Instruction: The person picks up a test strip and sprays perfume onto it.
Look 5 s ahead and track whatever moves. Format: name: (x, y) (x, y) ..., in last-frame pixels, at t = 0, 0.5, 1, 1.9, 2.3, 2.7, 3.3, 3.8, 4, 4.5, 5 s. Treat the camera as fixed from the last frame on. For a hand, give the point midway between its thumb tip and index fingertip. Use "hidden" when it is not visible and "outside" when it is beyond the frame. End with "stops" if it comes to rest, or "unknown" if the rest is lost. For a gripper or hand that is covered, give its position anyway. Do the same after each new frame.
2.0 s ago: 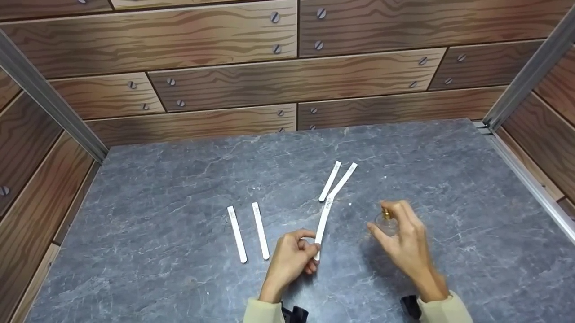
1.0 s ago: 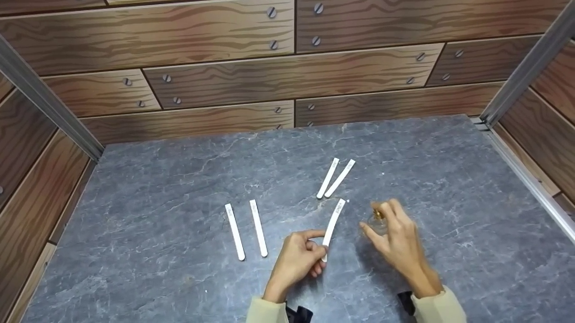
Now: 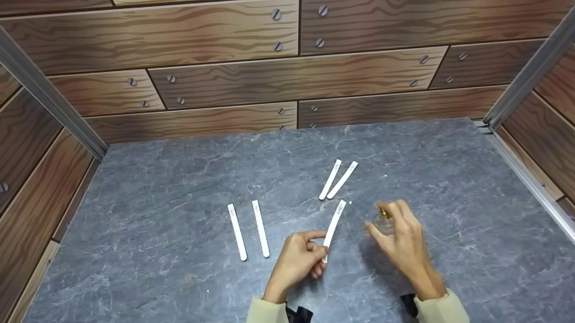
white paper test strip: (332, 230) (332, 230) (332, 231) (332, 231) (332, 230) (331, 231) (317, 216) (315, 202) (313, 200) (309, 192) (312, 186)
left hand: (337, 243) (337, 244) (336, 245) (335, 245) (335, 244) (334, 244) (325, 230) (321, 216) (320, 214) (318, 206) (319, 201)

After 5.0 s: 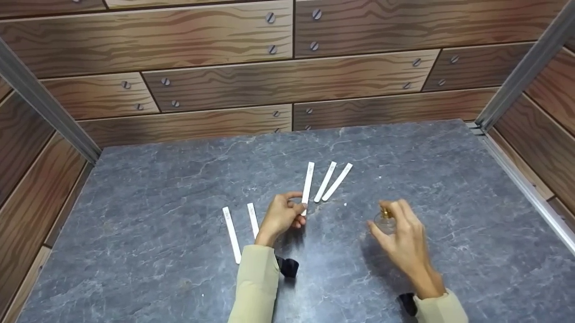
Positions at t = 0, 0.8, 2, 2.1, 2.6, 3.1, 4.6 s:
left hand: (315, 203) (311, 199) (304, 195) (303, 196) (301, 197) (302, 204) (276, 220)

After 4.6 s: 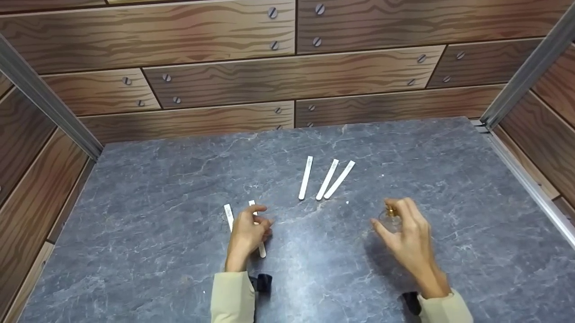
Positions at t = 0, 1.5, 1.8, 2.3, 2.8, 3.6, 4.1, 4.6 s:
small glass perfume bottle with gold sprayer: (391, 220) (389, 220) (389, 220) (390, 220) (390, 220) (387, 221) (383, 222) (379, 224)
white paper test strip: (257, 225) (257, 225) (257, 225) (258, 228) (266, 224) (296, 223) (312, 228) (322, 230)
left hand: (277, 218) (261, 237) (266, 238) (269, 241) (270, 241) (302, 241) (315, 245) (325, 247)

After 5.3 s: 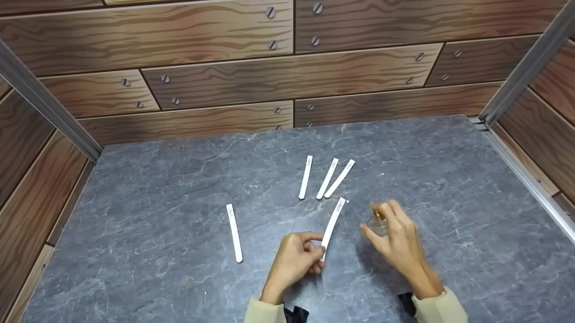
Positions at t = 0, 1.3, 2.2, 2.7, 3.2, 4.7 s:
white paper test strip: (330, 229) (334, 230) (333, 230) (333, 230) (334, 231) (300, 198)
left hand: (333, 245) (336, 246) (334, 246) (335, 246) (336, 247) (306, 216)

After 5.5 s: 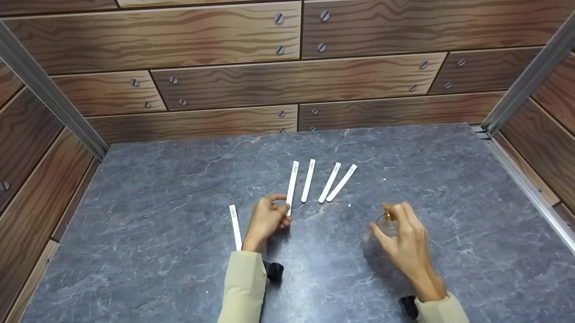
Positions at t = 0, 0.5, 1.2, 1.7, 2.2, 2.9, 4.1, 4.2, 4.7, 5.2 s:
left hand: (297, 206) (296, 203) (297, 200) (288, 201) (261, 207) (239, 223) (237, 244) (239, 245) (243, 245) (245, 246)

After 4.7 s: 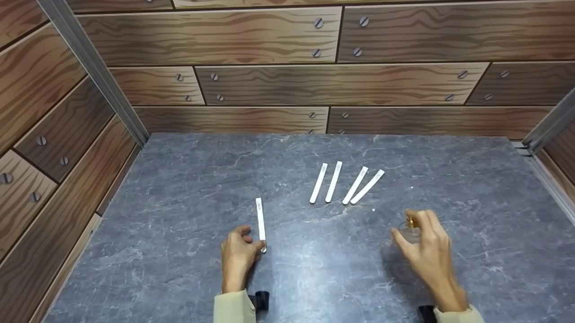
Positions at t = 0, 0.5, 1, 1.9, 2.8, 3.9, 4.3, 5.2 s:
white paper test strip: (261, 225) (262, 228) (262, 226) (307, 223) (339, 231) (348, 234) (346, 233) (353, 235)
left hand: (266, 238) (267, 239) (268, 241) (308, 243) (339, 248) (347, 251) (347, 250) (353, 255)

